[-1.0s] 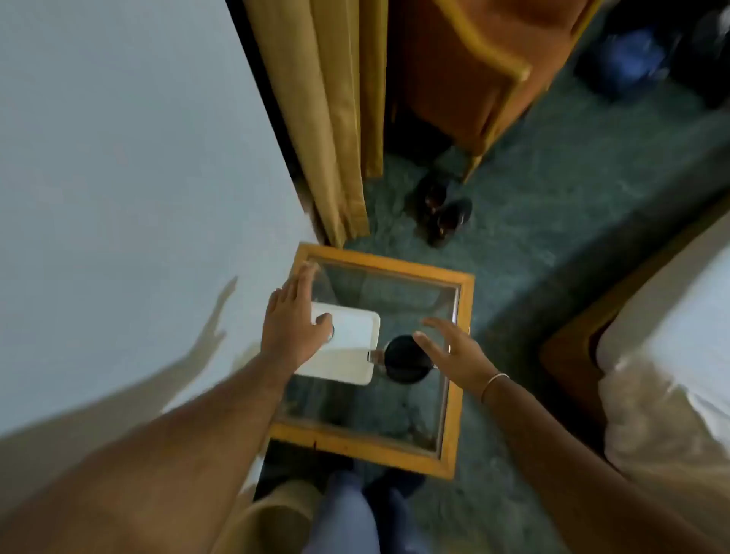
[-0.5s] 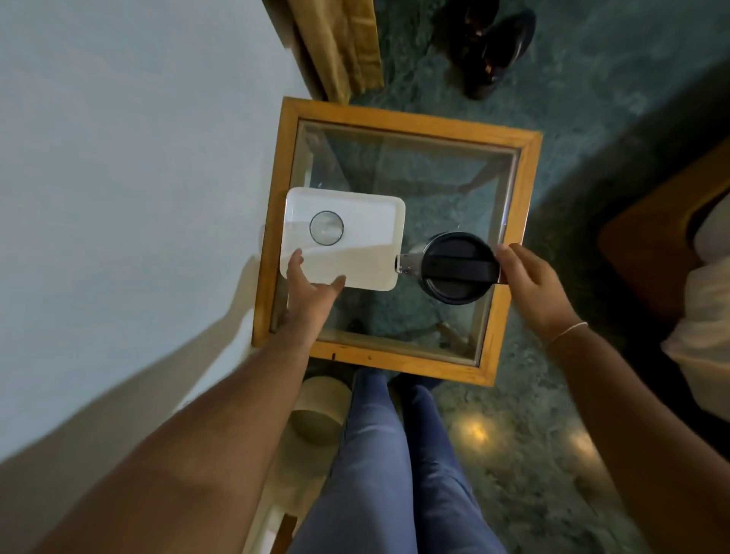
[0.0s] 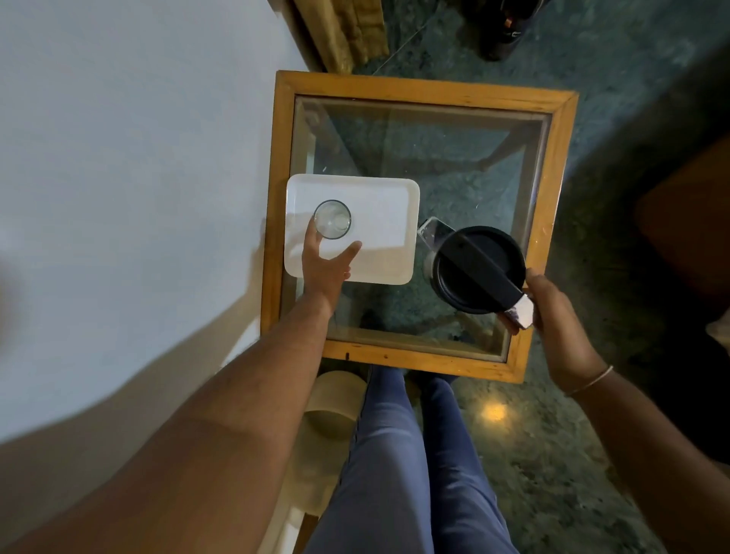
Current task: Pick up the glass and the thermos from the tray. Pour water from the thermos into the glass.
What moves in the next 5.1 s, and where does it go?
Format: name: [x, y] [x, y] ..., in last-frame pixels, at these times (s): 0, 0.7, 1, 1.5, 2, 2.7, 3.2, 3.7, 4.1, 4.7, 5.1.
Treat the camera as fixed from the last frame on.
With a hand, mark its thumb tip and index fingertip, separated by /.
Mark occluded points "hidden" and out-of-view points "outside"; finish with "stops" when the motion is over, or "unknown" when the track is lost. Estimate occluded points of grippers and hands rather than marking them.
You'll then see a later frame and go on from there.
clear drinking glass: [332, 219] [316, 192] hidden hidden hidden hidden hidden hidden hidden hidden hidden
steel thermos with black lid: [473, 270] [608, 203] hidden hidden hidden hidden hidden hidden hidden hidden hidden
left hand: [356, 238]/[316, 213] [353, 196]/[309, 161] unknown
right hand: [530, 272]/[492, 292] outside/[692, 316] unknown

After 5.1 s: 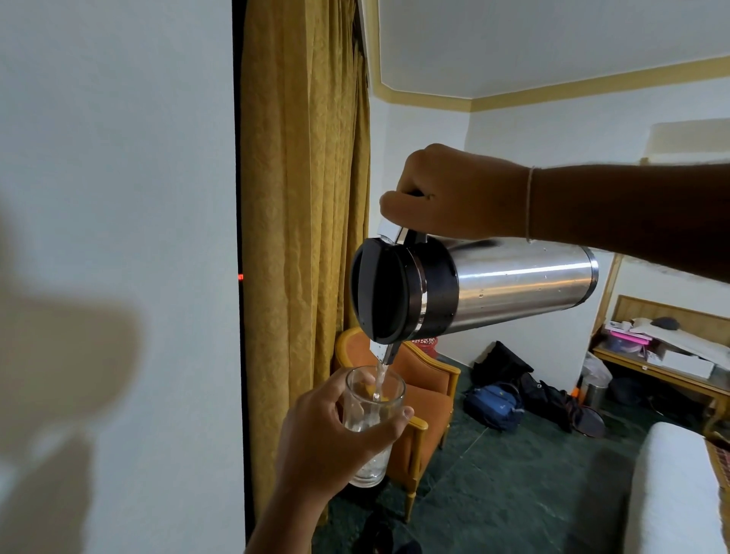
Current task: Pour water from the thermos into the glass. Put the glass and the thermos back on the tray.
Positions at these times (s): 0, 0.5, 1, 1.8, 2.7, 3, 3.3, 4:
clear drinking glass: [372, 425] [376, 429] [378, 430] [377, 430] outside outside outside outside
steel thermos with black lid: [470, 283] [477, 283] [475, 285] [468, 333] outside outside outside outside
left hand: [410, 412]/[380, 387] [411, 417]/[381, 397] [413, 418]/[383, 395] [411, 418]/[386, 401] outside outside outside outside
right hand: [384, 200]/[437, 212] [389, 200]/[443, 214] [395, 201]/[445, 214] [399, 250]/[449, 266] outside outside outside outside

